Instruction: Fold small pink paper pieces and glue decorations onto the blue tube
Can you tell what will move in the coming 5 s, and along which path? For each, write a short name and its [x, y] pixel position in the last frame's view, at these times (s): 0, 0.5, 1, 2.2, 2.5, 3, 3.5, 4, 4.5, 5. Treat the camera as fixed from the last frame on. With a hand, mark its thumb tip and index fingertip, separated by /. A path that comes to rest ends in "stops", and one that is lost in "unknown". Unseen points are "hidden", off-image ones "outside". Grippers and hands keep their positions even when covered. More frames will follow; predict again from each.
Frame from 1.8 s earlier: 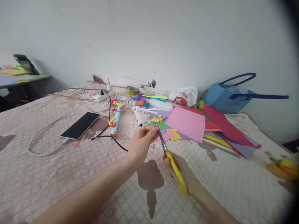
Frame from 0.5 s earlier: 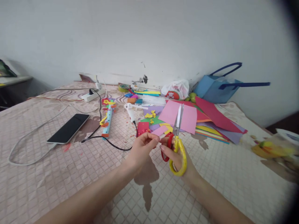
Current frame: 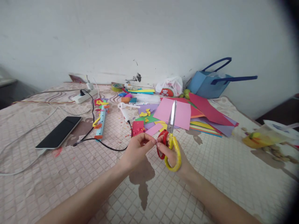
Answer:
scissors with yellow and red handles: [170, 136] [159, 144] [152, 148] [151, 148] [152, 148] [155, 146] [159, 147] [159, 147] [161, 149] [163, 144]
small pink paper piece: [156, 143] [146, 127] [140, 124] [139, 124] [139, 125] [141, 124] [142, 125] [142, 126] [140, 130] [140, 130]
left hand: [157, 141]/[155, 144] [145, 127]/[145, 131] [139, 124]/[140, 127] [137, 124]/[139, 128] [137, 124]/[139, 128] [140, 123]/[140, 128] [142, 125]/[141, 128] [141, 126]/[140, 129] [141, 129]/[139, 131] [141, 129]/[139, 131]
right hand: [156, 142]/[158, 145] [153, 147]/[153, 156] [145, 153]/[148, 160] [146, 155]/[149, 160] [146, 155]/[151, 159] [149, 151]/[153, 158] [154, 151]/[159, 157] [154, 153]/[161, 158] [159, 157]/[163, 160] [160, 149]/[165, 154]

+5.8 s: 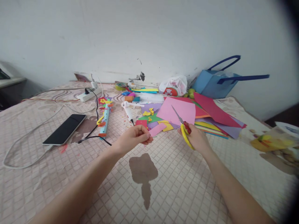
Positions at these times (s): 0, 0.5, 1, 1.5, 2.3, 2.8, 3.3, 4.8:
scissors with yellow and red handles: [183, 126] [179, 129] [174, 132] [180, 129] [185, 132] stops
small pink paper piece: [150, 136] [146, 124] [149, 129] [155, 139] [154, 143] [154, 147] stops
left hand: [153, 135]/[149, 137] [146, 124]/[145, 127] [150, 128]/[148, 131] [156, 138]/[155, 139] [155, 142]/[153, 146] [156, 147]/[154, 148] [156, 147]/[154, 148] [155, 149]/[153, 147]

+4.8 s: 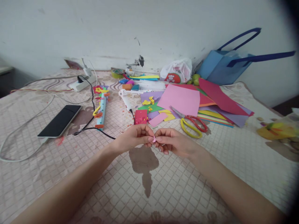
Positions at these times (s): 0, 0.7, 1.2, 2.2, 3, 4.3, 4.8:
small pink paper piece: [154, 140] [155, 140] [154, 141] [152, 140] [152, 141] [151, 148] [153, 149]
left hand: [155, 140]/[153, 138] [156, 141]/[153, 139] [156, 141]/[153, 139] [152, 139]/[152, 138] [154, 141]/[152, 139] [141, 141]/[143, 141] [150, 151]/[151, 152]
right hand: [156, 140]/[156, 141] [156, 140]/[156, 142] [155, 142]/[156, 143] [154, 140]/[156, 142] [153, 140]/[155, 144] [154, 147]/[155, 150] [157, 148]/[157, 151]

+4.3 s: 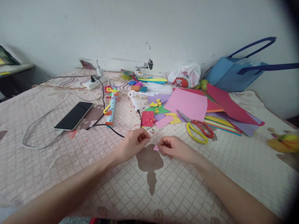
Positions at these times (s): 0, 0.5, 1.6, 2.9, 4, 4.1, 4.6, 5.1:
left hand: [148, 139]/[150, 140] [156, 150]/[157, 151] [154, 147]/[158, 150] [154, 150]/[156, 151] stops

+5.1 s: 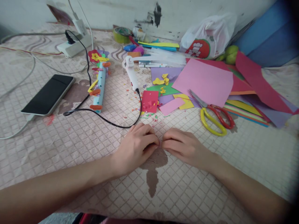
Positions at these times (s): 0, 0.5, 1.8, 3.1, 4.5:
left hand: [157, 144]/[158, 146] [155, 146]/[161, 148] [153, 152]/[161, 152] [154, 155]/[162, 151] [153, 155]/[163, 151]

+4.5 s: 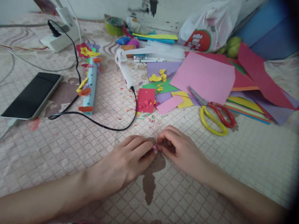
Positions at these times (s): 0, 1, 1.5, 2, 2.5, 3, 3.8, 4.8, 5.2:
small pink paper piece: [155, 147] [156, 148] [156, 150] [155, 150] [155, 150] [155, 151] [152, 160] stops
right hand: [161, 145]/[161, 147] [160, 145]/[161, 145] [160, 145]/[160, 145] [159, 145]/[160, 147] [160, 145]/[161, 147] [160, 145]/[160, 149] [153, 156]/[155, 146] [156, 153]/[156, 147] [156, 154]/[156, 146]

